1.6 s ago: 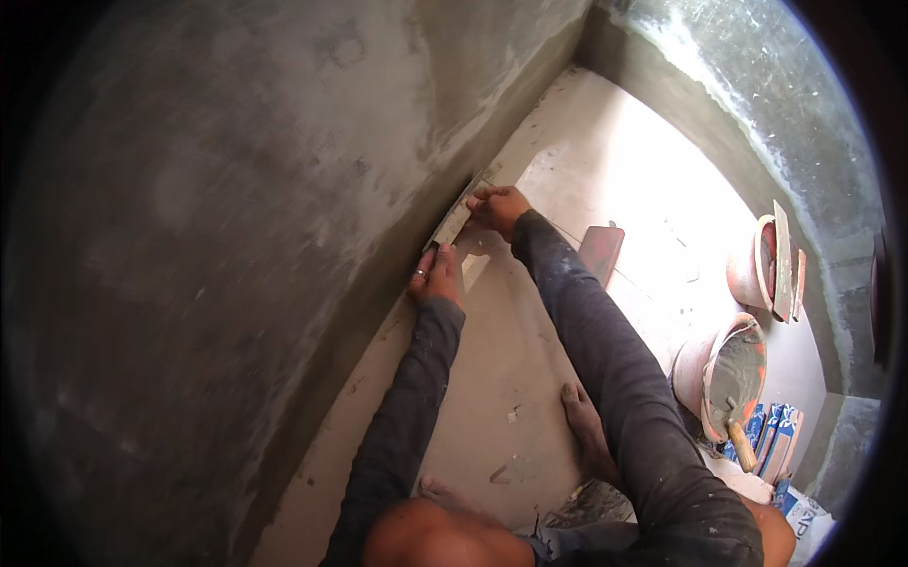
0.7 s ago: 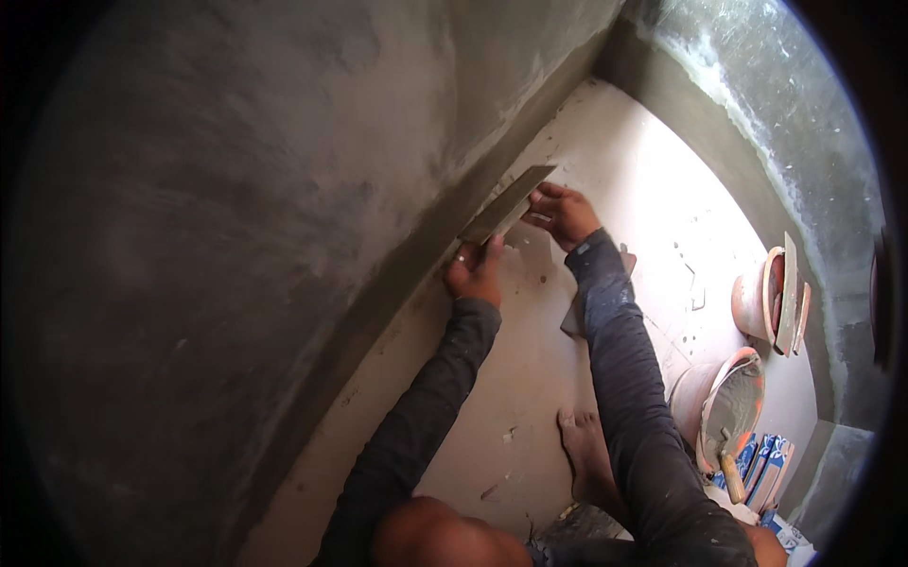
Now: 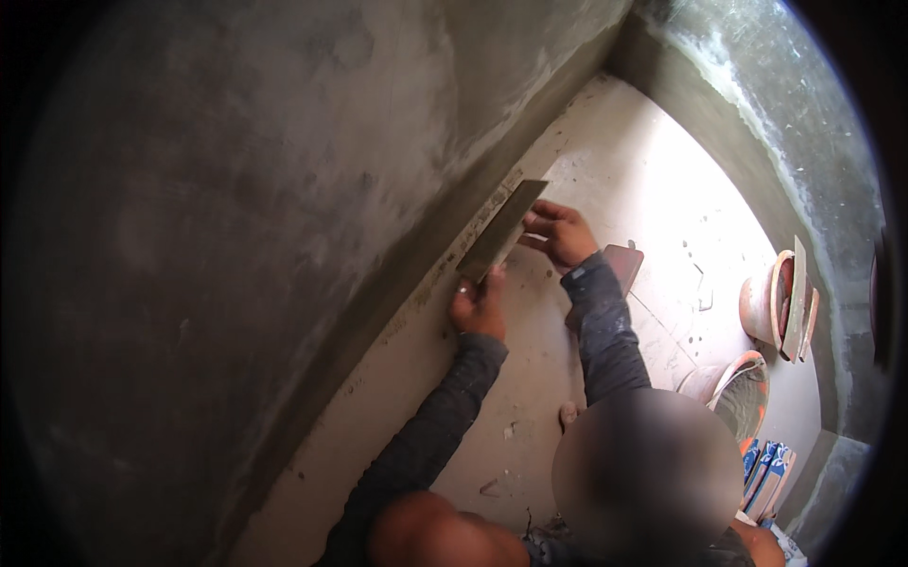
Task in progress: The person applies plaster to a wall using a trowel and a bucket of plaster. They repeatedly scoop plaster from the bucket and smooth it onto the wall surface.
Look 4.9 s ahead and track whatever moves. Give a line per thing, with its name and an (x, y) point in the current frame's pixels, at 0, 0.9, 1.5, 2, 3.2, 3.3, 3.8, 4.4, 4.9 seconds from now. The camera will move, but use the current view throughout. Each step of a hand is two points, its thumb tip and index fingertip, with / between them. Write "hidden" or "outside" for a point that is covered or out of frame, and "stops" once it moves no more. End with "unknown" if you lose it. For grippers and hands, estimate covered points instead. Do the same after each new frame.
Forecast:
flat rectangular plastering trowel: (502, 231) (470, 251) (426, 260) (415, 313) (364, 346) (361, 366) (363, 366) (349, 406) (303, 430)
left hand: (497, 267)/(490, 260) (460, 285)/(456, 281) (412, 310)/(405, 298) (402, 338)/(403, 331) (353, 392)/(350, 376) (352, 414)/(347, 397) (350, 389)/(354, 380) (342, 431)/(343, 421) (303, 455)/(302, 440)
right hand: (527, 215)/(521, 203) (496, 234)/(491, 225) (458, 245)/(451, 232) (438, 295)/(437, 287) (386, 339)/(382, 324) (391, 356)/(384, 337) (379, 354)/(381, 345) (366, 402)/(363, 392) (326, 423)/(322, 409)

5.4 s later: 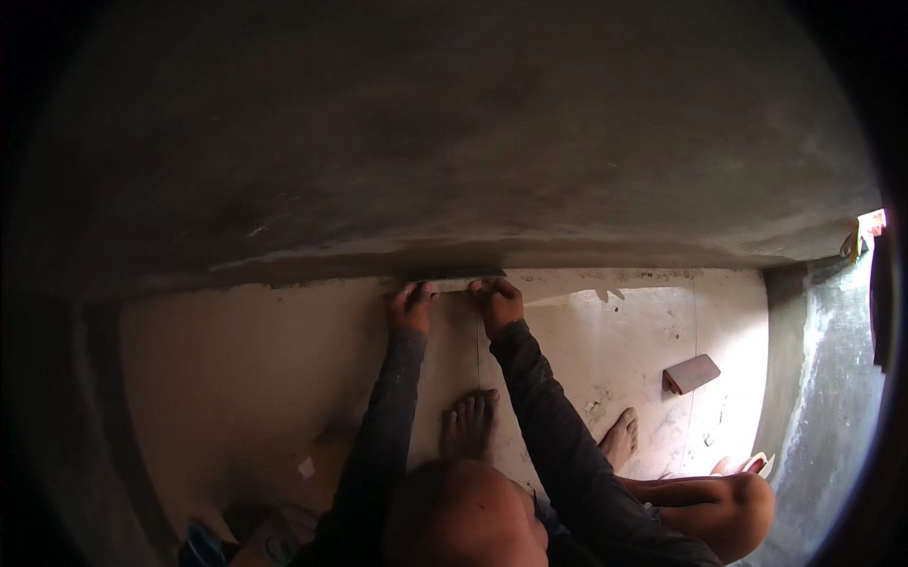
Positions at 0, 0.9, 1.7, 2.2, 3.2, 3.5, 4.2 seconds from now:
flat rectangular plastering trowel: (453, 281) (413, 284) (387, 287) (365, 282) (325, 294) (317, 286) (332, 321)
left hand: (422, 284)/(423, 282) (384, 285)/(385, 283) (359, 291)/(360, 290) (330, 297)/(329, 287) (300, 305)/(299, 304) (293, 291)/(293, 290) (319, 335)/(306, 320)
right hand: (476, 284)/(477, 287) (434, 289)/(435, 287) (406, 293)/(408, 291) (389, 297)/(392, 289) (343, 302)/(345, 302) (334, 292)/(337, 289) (352, 336)/(351, 322)

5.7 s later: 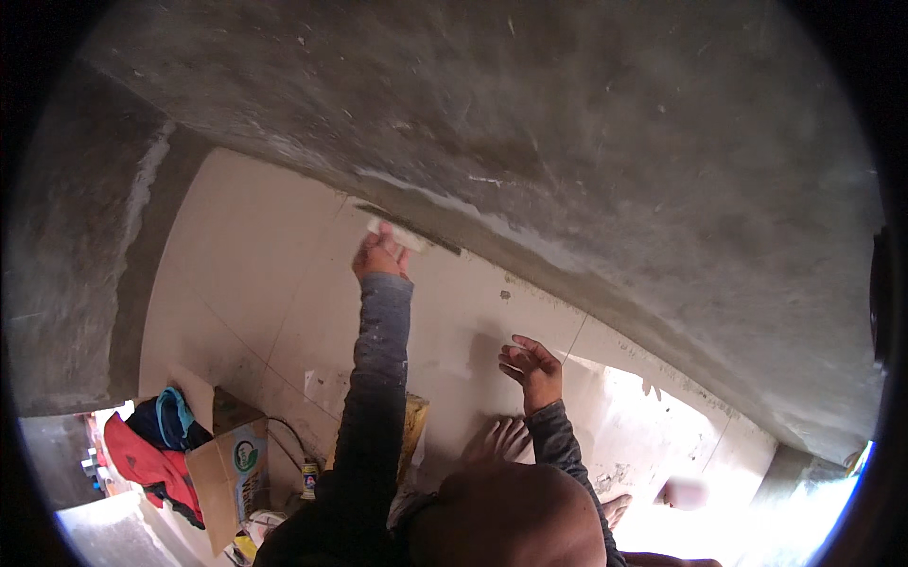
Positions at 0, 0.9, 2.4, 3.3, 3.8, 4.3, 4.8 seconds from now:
flat rectangular plastering trowel: (404, 232) (495, 298) (547, 329) (438, 257) (434, 229) (434, 236) (413, 198)
left hand: (389, 234)/(380, 231) (468, 305)/(458, 290) (399, 204)/(400, 204) (417, 262)/(419, 261) (406, 222)/(404, 216) (412, 235)/(409, 233) (389, 200)/(386, 195)
right hand: (516, 352)/(515, 340) (524, 350)/(523, 332) (556, 350)/(561, 337) (447, 269)/(452, 268) (442, 236)/(446, 237) (446, 247)/(452, 254) (429, 218)/(433, 230)

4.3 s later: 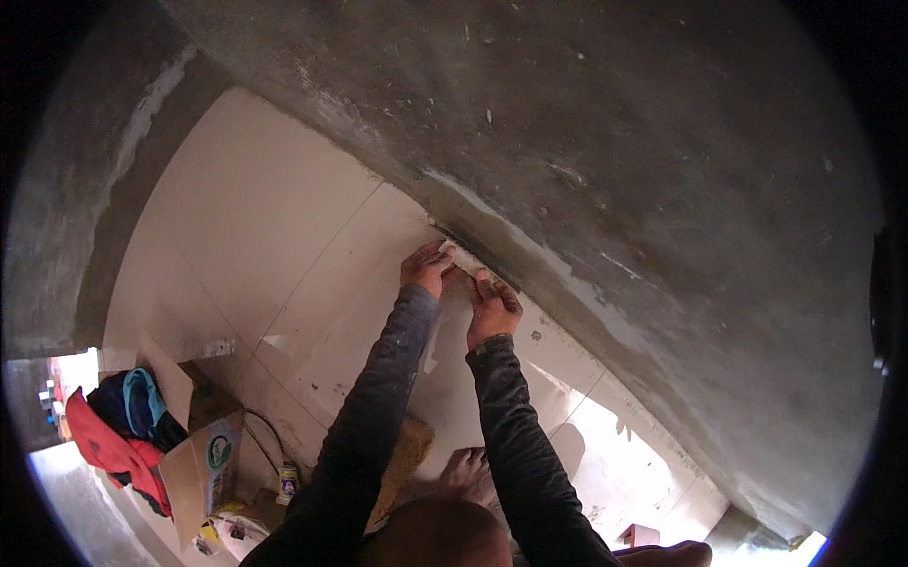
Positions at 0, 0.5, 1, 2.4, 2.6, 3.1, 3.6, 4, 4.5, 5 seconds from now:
flat rectangular plastering trowel: (471, 258) (478, 224) (517, 320) (510, 323) (477, 285) (477, 249) (482, 281) (505, 278) (520, 318) (571, 318)
left hand: (447, 250)/(442, 245) (445, 217)/(442, 208) (443, 259)/(442, 247) (358, 270)/(348, 272) (389, 272)/(382, 267) (445, 240)/(446, 239) (455, 266)/(451, 260) (481, 258)/(478, 257) (496, 302)/(492, 296) (528, 315)/(526, 305)
right hand: (484, 275)/(486, 283) (494, 256)/(495, 269) (528, 346)/(526, 346) (522, 342)/(522, 351) (491, 307)/(494, 313) (487, 263)/(492, 280) (495, 301)/(496, 312) (516, 292)/(517, 302) (533, 333)/(532, 337) (583, 355)/(578, 352)

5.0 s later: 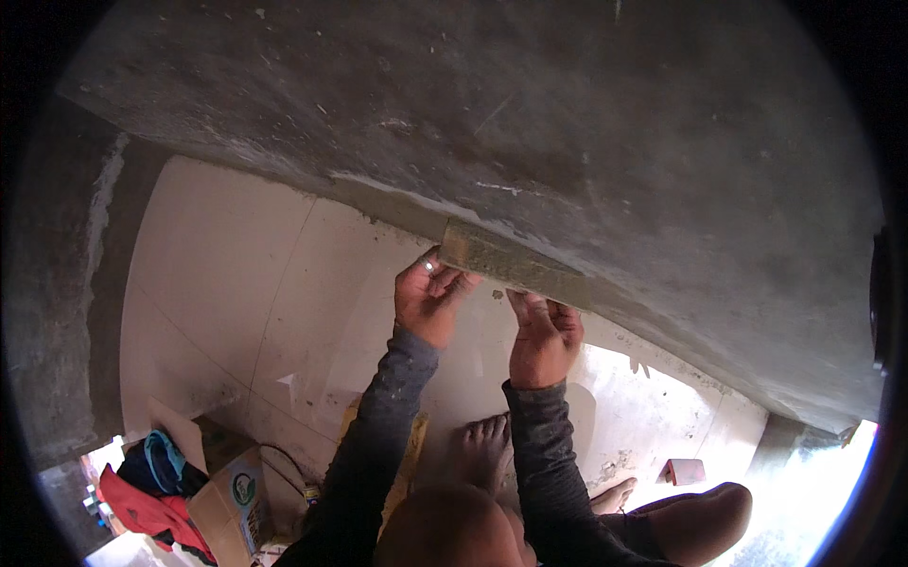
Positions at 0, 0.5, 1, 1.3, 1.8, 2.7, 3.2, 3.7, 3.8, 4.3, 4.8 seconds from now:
flat rectangular plastering trowel: (514, 265) (516, 280) (551, 309) (559, 299) (585, 327) (617, 341) (663, 361) (675, 351) (694, 366) (664, 356) (684, 382)
left hand: (470, 275)/(467, 267) (493, 274)/(490, 272) (527, 300)/(521, 294) (537, 292)/(534, 285) (563, 322)/(559, 317) (599, 338)/(597, 333) (639, 364)/(634, 352) (658, 355)/(655, 347) (671, 371)/(669, 359) (654, 357)/(652, 351) (674, 385)/(672, 377)
right hand: (536, 297)/(532, 296) (536, 292)/(535, 299) (567, 323)/(566, 327) (580, 309)/(577, 312) (599, 339)/(597, 338) (632, 352)/(628, 349) (673, 378)/(673, 367) (688, 367)/(686, 359) (702, 384)/(701, 372) (681, 363)/(673, 362) (694, 390)/(691, 384)

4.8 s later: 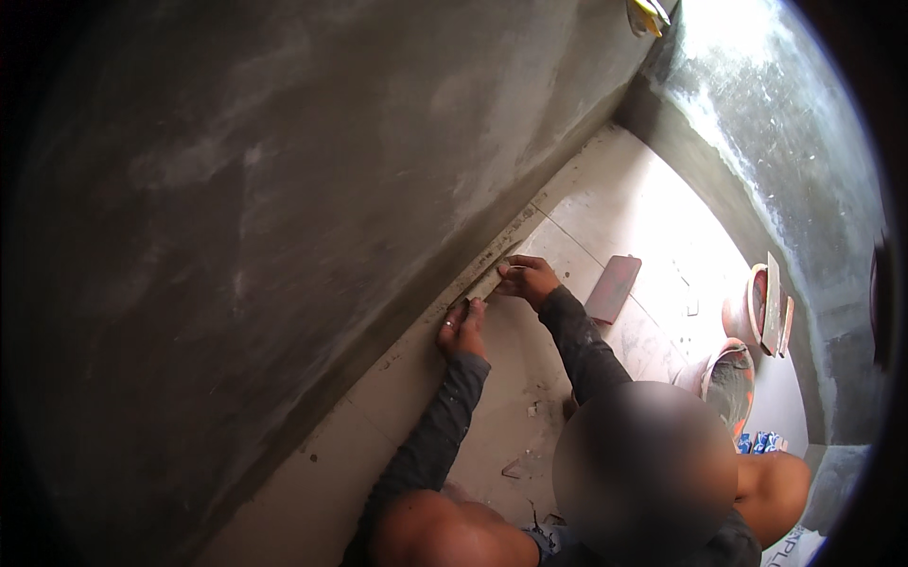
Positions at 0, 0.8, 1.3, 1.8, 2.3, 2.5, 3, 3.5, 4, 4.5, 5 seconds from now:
flat rectangular plastering trowel: (487, 279) (512, 251) (535, 206) (535, 214) (559, 186) (545, 204) (553, 176) (548, 182) (539, 218) (549, 191) (565, 153)
left hand: (475, 303)/(471, 297) (498, 273)/(494, 270) (522, 242)/(516, 235) (521, 349)/(516, 340) (521, 371)/(520, 355) (523, 372)/(520, 356) stops
right hand: (503, 266)/(500, 262) (527, 240)/(523, 238) (559, 199)/(548, 190) (548, 204)/(540, 203) (576, 179)/(566, 176) (560, 190)/(553, 188) (570, 169)/(560, 167) (567, 166)/(557, 164) (554, 204)/(547, 205) (568, 187)/(557, 182) (590, 153)/(576, 144)

